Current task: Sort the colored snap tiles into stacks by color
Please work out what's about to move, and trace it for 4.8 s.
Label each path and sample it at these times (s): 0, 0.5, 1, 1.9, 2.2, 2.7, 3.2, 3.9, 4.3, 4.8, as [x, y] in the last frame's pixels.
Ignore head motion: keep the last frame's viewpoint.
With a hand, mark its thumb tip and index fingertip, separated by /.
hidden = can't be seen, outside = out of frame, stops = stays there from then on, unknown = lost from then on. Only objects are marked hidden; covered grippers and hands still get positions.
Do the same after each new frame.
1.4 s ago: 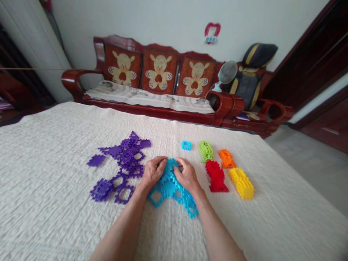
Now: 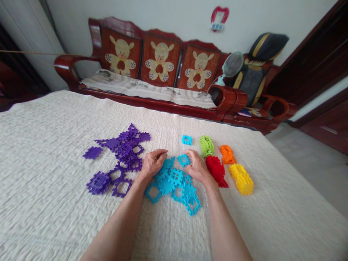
blue square snap tile with cutout: [184, 160] [184, 160] [184, 160] [187, 138] [186, 139] [186, 139] [186, 139] [186, 139] [186, 139] hidden
blue square snap tile with cutout: hidden hidden hidden hidden hidden [166, 164] [164, 167] [185, 155] [184, 156] [188, 138]
left hand: [165, 154]/[167, 153] [165, 155]/[167, 153] [165, 153]/[166, 152] [165, 153]/[167, 151] [163, 150]/[165, 148] [161, 150]/[164, 148] [156, 146]/[159, 143] [158, 146]/[159, 144] stops
right hand: [190, 166]/[183, 153] [187, 166]/[181, 153] [184, 165]/[182, 152] [189, 141]/[188, 131] [178, 159]/[176, 152] [173, 163]/[173, 158] [161, 173]/[162, 165] [189, 159]/[186, 154] [185, 162]/[182, 151] [192, 143]/[189, 134]

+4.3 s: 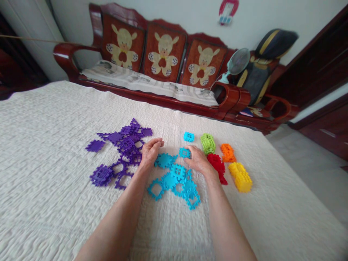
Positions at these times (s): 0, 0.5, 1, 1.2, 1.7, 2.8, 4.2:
blue square snap tile with cutout: [185, 153] [190, 135] [189, 135] [187, 135] [187, 136] [189, 135] hidden
solid blue square snap tile: [167, 159] [167, 159] [167, 159] [167, 159] [167, 159] [176, 149] [190, 134]
right hand: [186, 158]/[184, 148] [194, 140]/[192, 132] [190, 141]/[187, 130] [190, 142]/[184, 130] [191, 142]/[183, 131] [176, 156]/[175, 141] [193, 138]/[190, 128]

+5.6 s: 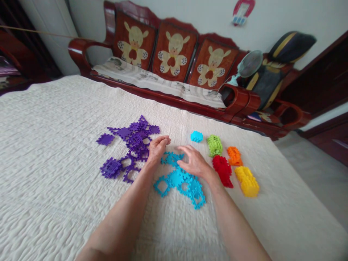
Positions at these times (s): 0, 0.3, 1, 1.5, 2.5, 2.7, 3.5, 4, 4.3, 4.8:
blue square snap tile with cutout: [171, 157] [173, 158] [195, 152] [195, 152] [196, 137] stops
blue square frame snap tile: [164, 157] [164, 157] [164, 157] [164, 157] [164, 157] [164, 157] [164, 157] [164, 157] [166, 156] [192, 155]
left hand: [168, 139]/[169, 137] [168, 139]/[169, 137] [170, 139]/[170, 138] [170, 139]/[169, 138] [170, 139]/[169, 138] [170, 140]/[169, 138] [170, 140]/[169, 138] [166, 138]/[167, 136] [159, 137]/[160, 134] [162, 136]/[162, 134]
right hand: [180, 159]/[177, 147] [174, 164]/[172, 154] [197, 150]/[194, 146] [193, 157]/[193, 147] [195, 144]/[197, 133] [196, 146]/[197, 133] [197, 143]/[198, 133] [175, 162]/[172, 151] [171, 161]/[166, 150] [199, 158]/[189, 148]

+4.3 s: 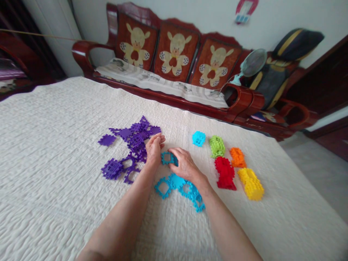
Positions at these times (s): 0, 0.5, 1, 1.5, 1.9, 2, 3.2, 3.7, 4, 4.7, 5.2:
blue square frame snap tile: [167, 157] [194, 157] [196, 156] [195, 156] [198, 137] stops
blue four-pane window snap tile: [185, 172] [185, 172] [185, 172] [185, 172] [185, 172] [185, 172] [186, 172] [196, 157] [195, 158] [198, 160] [196, 163]
right hand: [172, 163]/[167, 151] [201, 159]/[191, 150] [200, 160]/[192, 148] [195, 159]/[195, 148] [201, 146]/[201, 133] [200, 146]/[201, 133] [186, 181]/[182, 164] [195, 163]/[195, 148] [197, 165]/[196, 150] [197, 163]/[197, 154] [205, 169]/[192, 157]

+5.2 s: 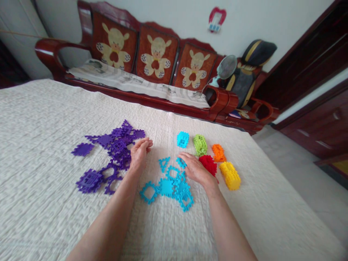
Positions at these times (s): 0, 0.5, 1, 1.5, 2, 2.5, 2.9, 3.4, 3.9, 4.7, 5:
blue four-pane window snap tile: [181, 162] [183, 139] stops
blue square frame snap tile: [186, 202] [186, 202] [186, 202] [186, 202] [184, 199] [180, 199] [181, 199] [171, 181] [191, 173] [186, 184] [189, 186]
blue square frame snap tile: [149, 193] [149, 193] [149, 193] [149, 193] [154, 187] [154, 188] [153, 185] [152, 185] [150, 185] [144, 189] [144, 189]
left hand: [149, 141]/[149, 139] [150, 141]/[149, 139] [150, 141]/[149, 139] [158, 149]/[158, 146] [161, 188]/[160, 174] [159, 192]/[161, 183] [155, 188]/[157, 182] [153, 186]/[156, 177] [152, 183]/[153, 175] [147, 152]/[152, 148] [150, 153]/[155, 149]
right hand: [189, 167]/[177, 157] [183, 147]/[185, 134] [183, 148]/[184, 136] [189, 178]/[191, 165] [183, 203]/[188, 184] [177, 209]/[182, 189] [184, 205]/[184, 193] [174, 179]/[172, 174] [194, 176]/[188, 168] [184, 190]/[187, 177] [186, 192]/[190, 176]

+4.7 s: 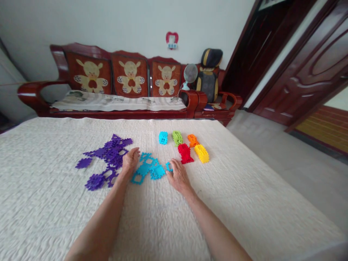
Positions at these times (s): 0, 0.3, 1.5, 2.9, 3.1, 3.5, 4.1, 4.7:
blue square frame snap tile: [169, 167] [171, 167] [172, 165] [172, 165] [172, 165] [170, 166] [162, 137] [163, 137]
right hand: [168, 171]/[168, 161] [170, 172]/[170, 160] [192, 170]/[187, 162] [189, 159]/[186, 155] [185, 162]/[182, 161] [169, 169]/[169, 162] [160, 143]/[163, 135] [161, 141]/[166, 134]

